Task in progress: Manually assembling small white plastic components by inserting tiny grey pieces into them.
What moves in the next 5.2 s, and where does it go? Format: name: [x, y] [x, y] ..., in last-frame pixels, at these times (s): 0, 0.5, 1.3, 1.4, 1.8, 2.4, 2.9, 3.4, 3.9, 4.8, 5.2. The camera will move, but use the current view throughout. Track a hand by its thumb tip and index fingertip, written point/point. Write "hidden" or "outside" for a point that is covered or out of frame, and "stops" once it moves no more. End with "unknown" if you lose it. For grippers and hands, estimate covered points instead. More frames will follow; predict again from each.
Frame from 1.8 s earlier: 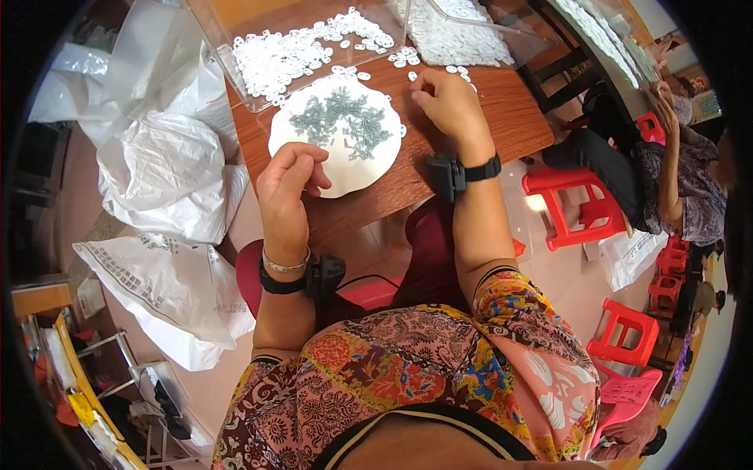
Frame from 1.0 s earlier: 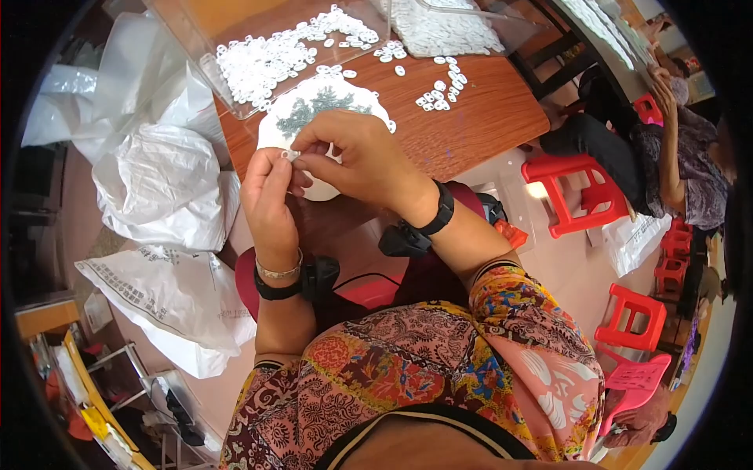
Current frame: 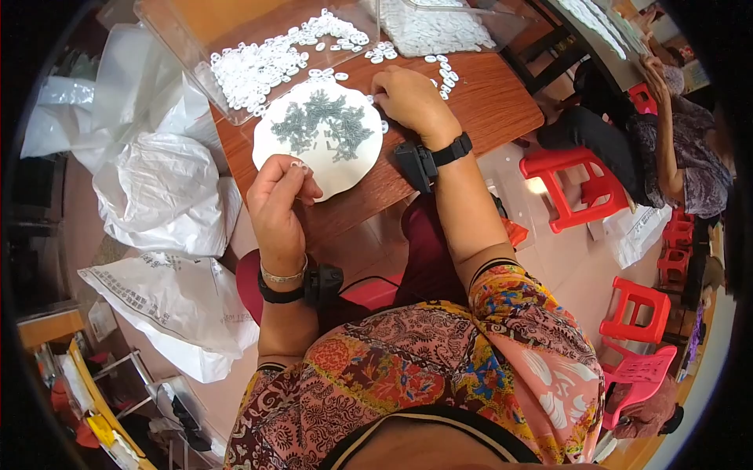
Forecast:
right hand: [380, 95]/[379, 92] [384, 94]/[384, 90] [387, 78]/[384, 71] [383, 80]/[378, 76] [377, 86]/[371, 82] [392, 82]/[389, 77] [396, 83]/[398, 78] [378, 92]/[374, 83] [404, 91]/[399, 84] [391, 93]/[390, 89] [390, 92]/[389, 87]

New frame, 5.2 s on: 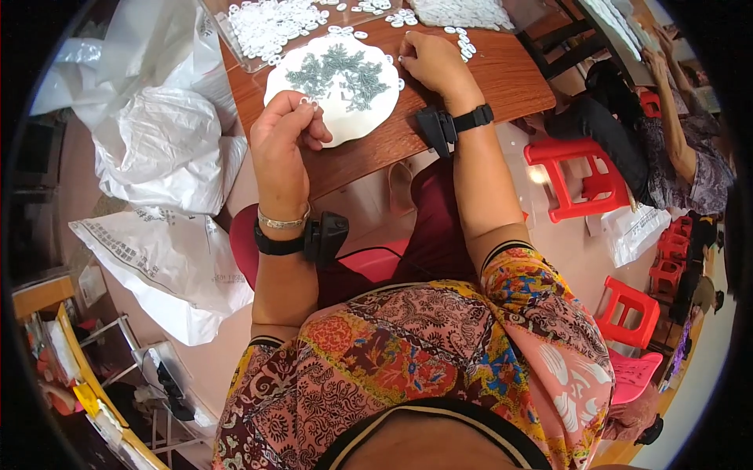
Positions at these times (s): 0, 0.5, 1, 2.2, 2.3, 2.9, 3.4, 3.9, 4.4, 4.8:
small white plastic ring piece: [309, 101] [313, 107] [344, 103] [296, 104] [310, 109] [328, 107] [325, 104] [310, 105] [236, 99] [210, 112]
white oval plastic cap: [389, 59] [389, 59] [389, 59] [389, 59] [389, 59] [399, 63] [403, 60] [402, 70] [412, 59] hidden
left hand: [303, 105]/[315, 112] [302, 109]/[314, 117] [334, 103]/[348, 112] [289, 106]/[303, 112] [300, 108]/[314, 116] [330, 113]/[338, 120] [328, 108]/[336, 116] [308, 106]/[320, 111] [229, 108]/[243, 105] [205, 117]/[220, 113]
right hand: [408, 56]/[407, 52] [402, 50]/[398, 44] [396, 48]/[396, 40] [402, 45]/[401, 34] [396, 49]/[394, 42] [400, 61]/[401, 57] [408, 61]/[407, 52] [405, 75]/[405, 65] [374, 8]/[377, 3] [285, 38]/[283, 35]

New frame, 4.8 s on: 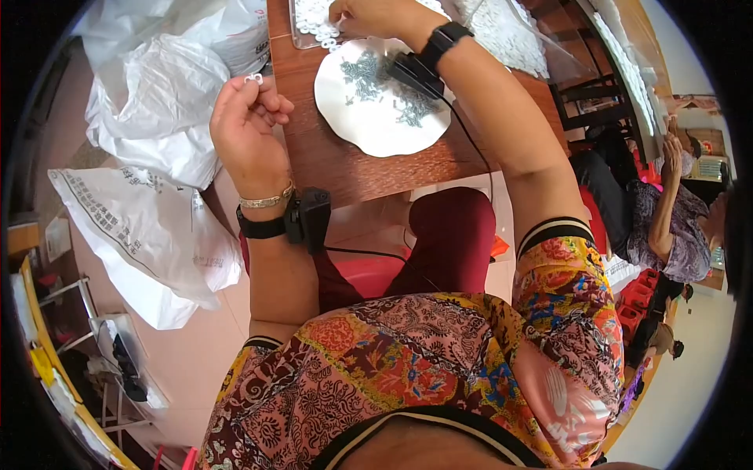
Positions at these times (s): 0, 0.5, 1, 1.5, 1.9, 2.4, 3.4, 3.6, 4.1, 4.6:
small white plastic ring piece: [254, 79] [260, 77] [285, 75] [288, 71] [297, 77] [335, 82] [348, 85] [351, 84] [355, 91] [370, 94]
tiny grey pin: hidden hidden hidden hidden hidden hidden [389, 52] [389, 44] [375, 75] [373, 84]
left hand: [247, 83]/[264, 82] [255, 79]/[272, 81] [280, 76]/[297, 79] [286, 73]/[298, 80] [294, 77]/[305, 85] [331, 83]/[338, 92] [340, 85]/[351, 96] [344, 85]/[355, 98] [349, 95]/[356, 110] [364, 100]/[367, 112]
right hand: [345, 24]/[341, 20] [399, 30]/[402, 25] [380, 72]/[386, 71] [392, 78]/[391, 71] [386, 90]/[387, 88] [377, 87]/[390, 87] [398, 64]/[398, 62] [395, 54]/[385, 44] [380, 75]/[379, 88] [379, 82]/[382, 97]

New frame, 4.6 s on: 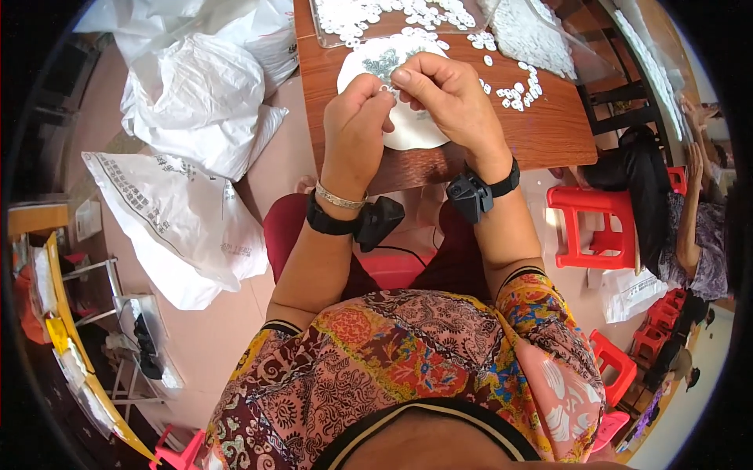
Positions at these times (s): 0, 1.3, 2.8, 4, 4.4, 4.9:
small white plastic ring piece: [389, 89] [396, 92] [328, 76] [337, 80] [341, 78] [352, 83]
left hand: [384, 94]/[388, 107] [394, 98]/[394, 110] [323, 76]/[335, 89] [333, 79]/[344, 92] [336, 79]/[347, 93] unknown
right hand: [397, 77]/[401, 92] [400, 79]/[407, 91] [454, 91]/[454, 83] [437, 93]/[433, 86] [427, 99]/[421, 94] [424, 83]/[423, 82]

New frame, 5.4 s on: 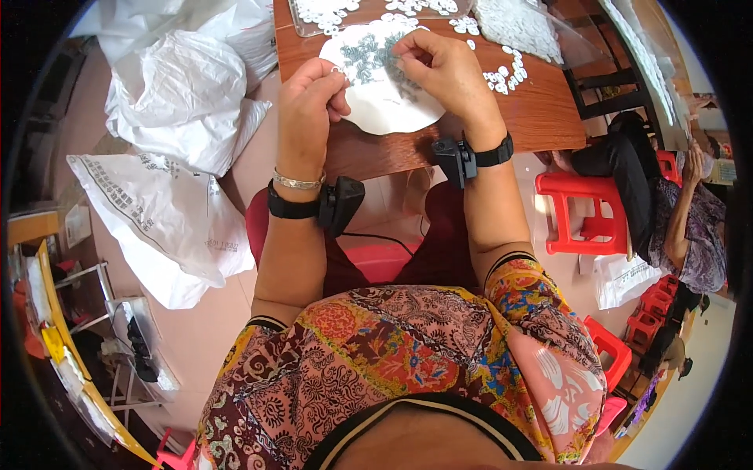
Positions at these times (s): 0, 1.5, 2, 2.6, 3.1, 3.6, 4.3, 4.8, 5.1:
small white plastic ring piece: [339, 72] [355, 77] [362, 82] [359, 82] [366, 73] [354, 70] [360, 75] stops
white oval plastic cap: hidden hidden [455, 65] [443, 39] [377, 78] [364, 66] [389, 52] [381, 59] [379, 60]
left hand: [334, 73]/[343, 85] [353, 78]/[358, 89] [359, 81]/[365, 94] [358, 81]/[364, 94] [360, 76]/[373, 83] [350, 72]/[367, 75] [352, 76]/[365, 85] [359, 79]/[366, 89] [361, 81]/[366, 94]
right hand: [402, 60]/[403, 54] [397, 64]/[413, 65] [466, 66]/[466, 57] [450, 45]/[451, 43] [387, 76]/[378, 71] [375, 74]/[362, 58] [395, 56]/[382, 46] [389, 60]/[377, 51] [389, 60]/[378, 50]

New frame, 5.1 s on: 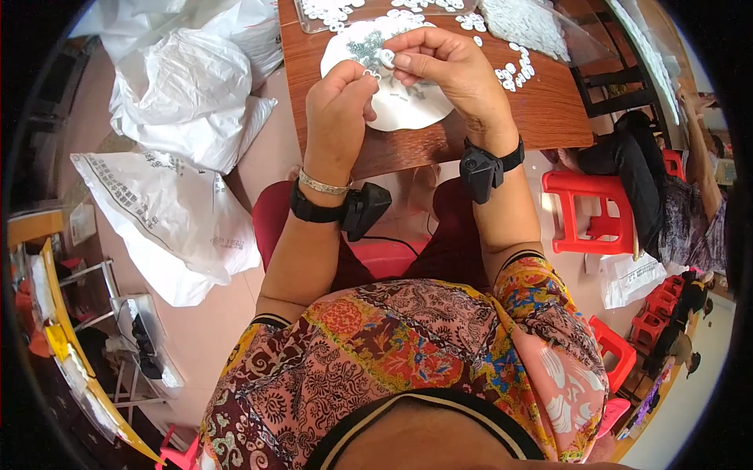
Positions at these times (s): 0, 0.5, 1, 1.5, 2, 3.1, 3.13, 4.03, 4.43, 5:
white oval plastic cap: [387, 58] [384, 61] [382, 62] [374, 67] [375, 69] [375, 79] [375, 81] hidden hidden hidden
left hand: [369, 79]/[374, 92] [372, 79]/[376, 93] [373, 79]/[376, 96] [370, 81]/[373, 96] [368, 79]/[380, 91] [353, 73]/[369, 94] [352, 73]/[367, 96] [323, 62]/[343, 77] [326, 64]/[344, 79] [319, 63]/[342, 78]
right hand: [397, 57]/[386, 47] [397, 63]/[383, 53] [396, 63]/[384, 54] [385, 76]/[374, 60] [383, 89]/[376, 62] [376, 91]/[370, 73] [376, 91]/[369, 74] outside [476, 44]/[483, 41] [480, 49]/[484, 44]

